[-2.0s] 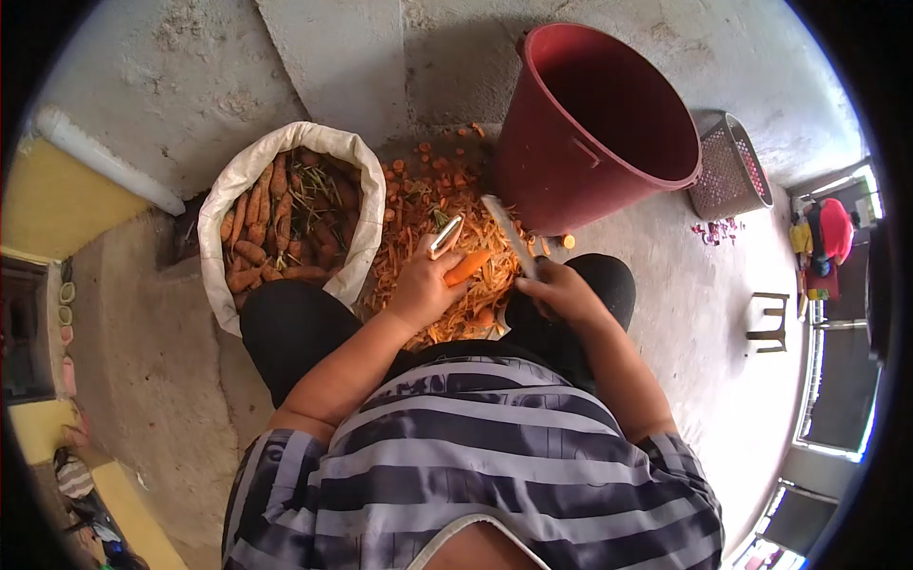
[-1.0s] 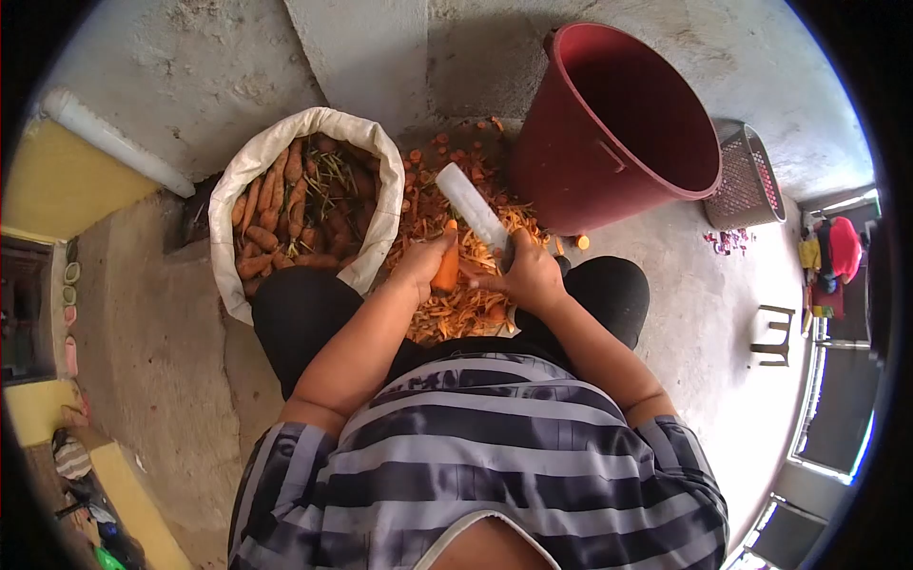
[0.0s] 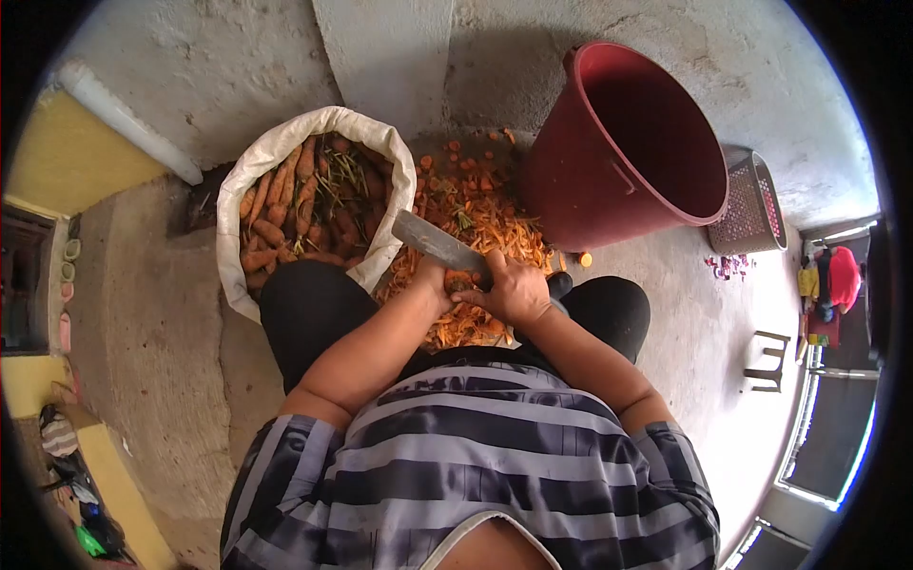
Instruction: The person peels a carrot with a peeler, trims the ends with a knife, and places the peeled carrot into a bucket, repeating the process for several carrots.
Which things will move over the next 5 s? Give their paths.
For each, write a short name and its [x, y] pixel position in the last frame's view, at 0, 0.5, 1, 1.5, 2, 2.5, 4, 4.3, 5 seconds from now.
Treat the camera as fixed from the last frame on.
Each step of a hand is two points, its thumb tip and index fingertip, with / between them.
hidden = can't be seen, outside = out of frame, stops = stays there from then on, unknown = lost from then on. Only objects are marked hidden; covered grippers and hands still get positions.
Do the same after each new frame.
large kitchen knife: [448, 248] [483, 238] [463, 229] [477, 273] [487, 281] [657, 201] [626, 322] stops
peach Y-shaped peeler: hidden [450, 298] [439, 294] [414, 246] [426, 274] [404, 270] [282, 193] [371, 202] [428, 227]
small peeled carrot: [458, 281] [472, 262] [459, 258] [447, 250] [466, 281] [605, 126] hidden hidden hidden
large forked carrot with green stem: hidden hidden hidden hidden hidden hidden [312, 204] [409, 227] [451, 260]
left hand: [449, 238]/[469, 247] [481, 279]/[467, 275] [466, 269]/[454, 278] [453, 259]/[425, 237] [458, 289]/[447, 284] [427, 294]/[413, 296] [302, 193]/[296, 189] [375, 192]/[392, 191] [450, 239]/[462, 236]
right hand: [458, 296]/[493, 268] [496, 260]/[485, 267] [473, 250]/[471, 250] [475, 239]/[468, 265] [479, 267]/[475, 258] [635, 231]/[630, 228] [654, 298]/[656, 310] [510, 260]/[516, 252] [491, 259]/[489, 265]

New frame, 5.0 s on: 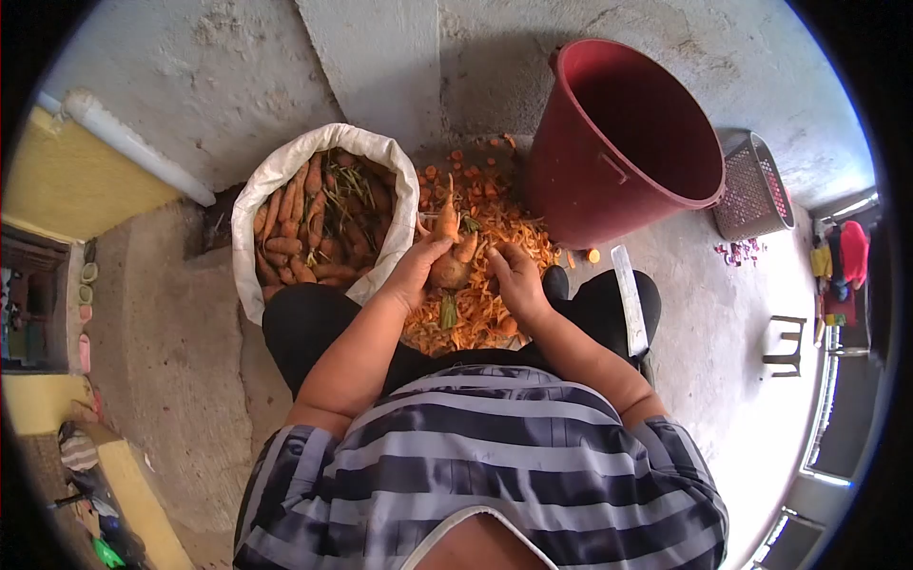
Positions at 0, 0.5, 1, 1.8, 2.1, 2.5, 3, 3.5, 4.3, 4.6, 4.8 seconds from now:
large kitchen knife: [632, 311] [632, 311] [632, 311] [627, 304] [586, 268] [448, 252] [444, 237] [466, 210] [457, 184] [451, 189] [470, 171]
peach Y-shaped peeler: [427, 228] [430, 237] [425, 233] [428, 216] [437, 218] [449, 222] [416, 217] [424, 212] [438, 204] [433, 202] [430, 200]
large forked carrot with green stem: [451, 256] [450, 268] [447, 264] [446, 246] [443, 248] [443, 249] [446, 249] [431, 228] [444, 232] [449, 235] [448, 224]
left hand: [447, 237]/[460, 234] [450, 246]/[457, 245] [444, 241]/[451, 241] [430, 217]/[450, 219] [430, 220]/[453, 222] [425, 216]/[451, 224] [421, 221]/[447, 224] [426, 232]/[443, 219] [450, 256]/[464, 217] [455, 259]/[464, 218] [458, 242]/[456, 202]
right hand: [488, 253]/[488, 260] [511, 456]/[523, 434] [528, 443]/[551, 436] [626, 336]/[646, 329] [584, 309]/[592, 308] [496, 285]/[494, 273] [482, 267]/[480, 258] [487, 246]/[493, 239] [457, 247]/[489, 222] [454, 240]/[479, 229] [464, 225]/[483, 215]

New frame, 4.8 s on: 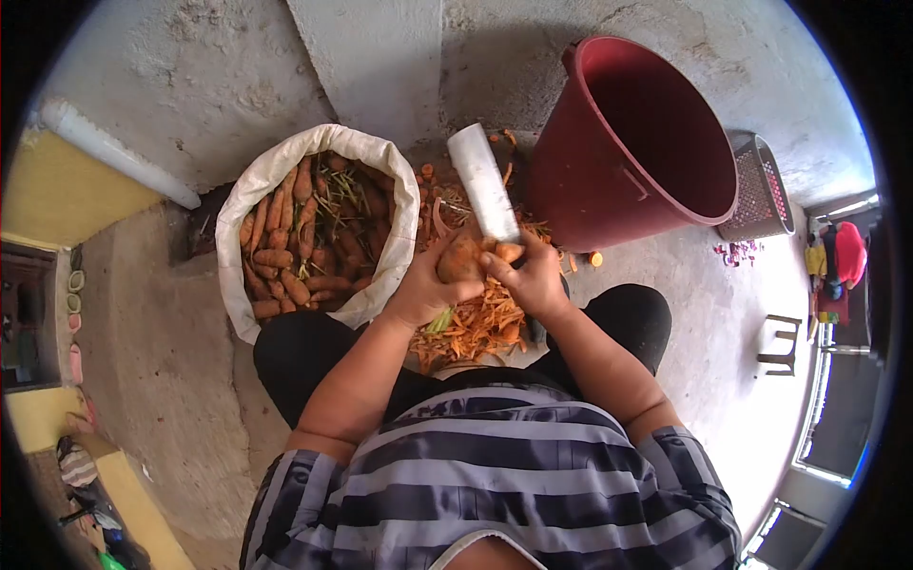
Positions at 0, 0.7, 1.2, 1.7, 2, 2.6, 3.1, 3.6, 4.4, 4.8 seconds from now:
large kitchen knife: [488, 192] [632, 267] [649, 325] stops
peach Y-shaped peeler: [442, 228] [486, 238] [519, 283] [565, 274] [539, 308] [533, 257] [485, 262] [571, 197] [501, 255] [578, 207]
large forked carrot with green stem: [464, 256] [462, 245] [482, 285] [456, 267] [458, 255] [465, 263] [460, 271] [457, 268] [464, 271] [460, 276]
left hand: [477, 280]/[471, 228] [430, 237]/[475, 243] [444, 281]/[509, 281] [457, 278]/[462, 256] [437, 256]/[460, 239] [431, 243]/[464, 247] [426, 241]/[458, 248] [425, 246]/[461, 251] [437, 245]/[469, 253] [433, 254]/[468, 262]
right hand: [482, 258]/[500, 242] [634, 303]/[650, 299] [619, 316]/[624, 318] [574, 253]/[562, 247] [543, 301]/[530, 290] [564, 283]/[568, 258] [508, 221]/[517, 223] [587, 167]/[592, 177] [523, 197]/[530, 209] [592, 177]/[597, 188]

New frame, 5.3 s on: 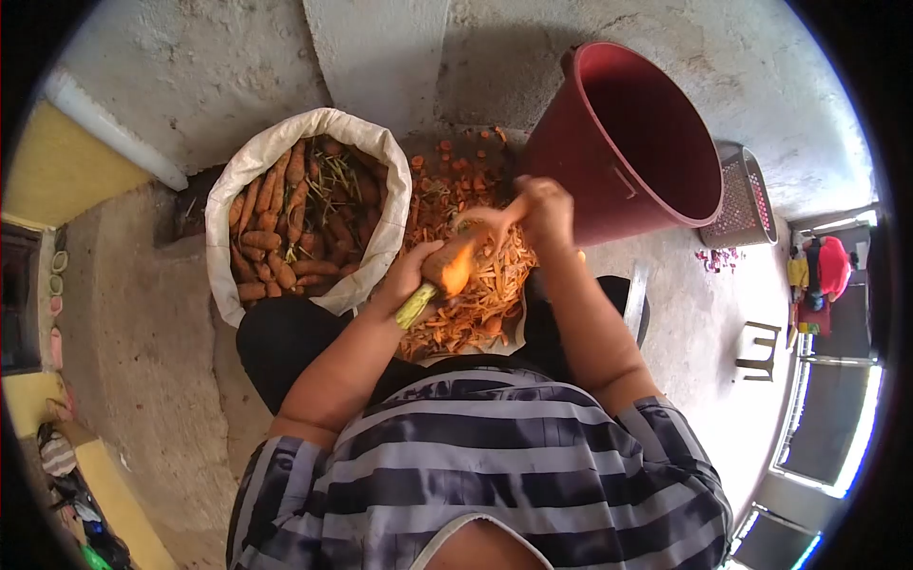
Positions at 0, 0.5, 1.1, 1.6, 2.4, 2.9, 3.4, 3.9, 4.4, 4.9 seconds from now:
peach Y-shaped peeler: [501, 219] [481, 254] [482, 257] [532, 223] [493, 257] [504, 255] [531, 241] [552, 225] [563, 214] [556, 217]
right hand: [524, 180]/[525, 186] [495, 195]/[502, 207] [501, 197]/[510, 214] [571, 176]/[568, 189] [519, 190]/[522, 206] [544, 189]/[536, 207] [573, 190]/[564, 205] [584, 190]/[579, 200] [595, 178]/[590, 188] [584, 177]/[581, 190]

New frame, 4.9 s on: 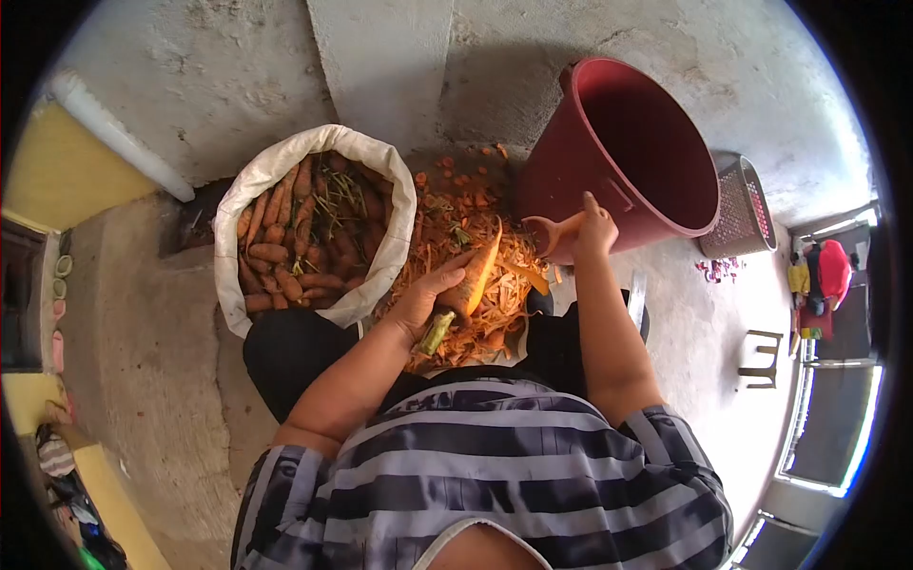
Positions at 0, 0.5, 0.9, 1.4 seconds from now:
peach Y-shaped peeler: [556, 231] [548, 236] [490, 272] [524, 251]
left hand: [455, 262]/[478, 260] [457, 267]/[477, 283] [454, 252]/[475, 263] [456, 252]/[477, 263]
right hand: [583, 192]/[580, 204] [572, 195]/[572, 206] [497, 212]/[499, 229] [549, 189]/[546, 206]

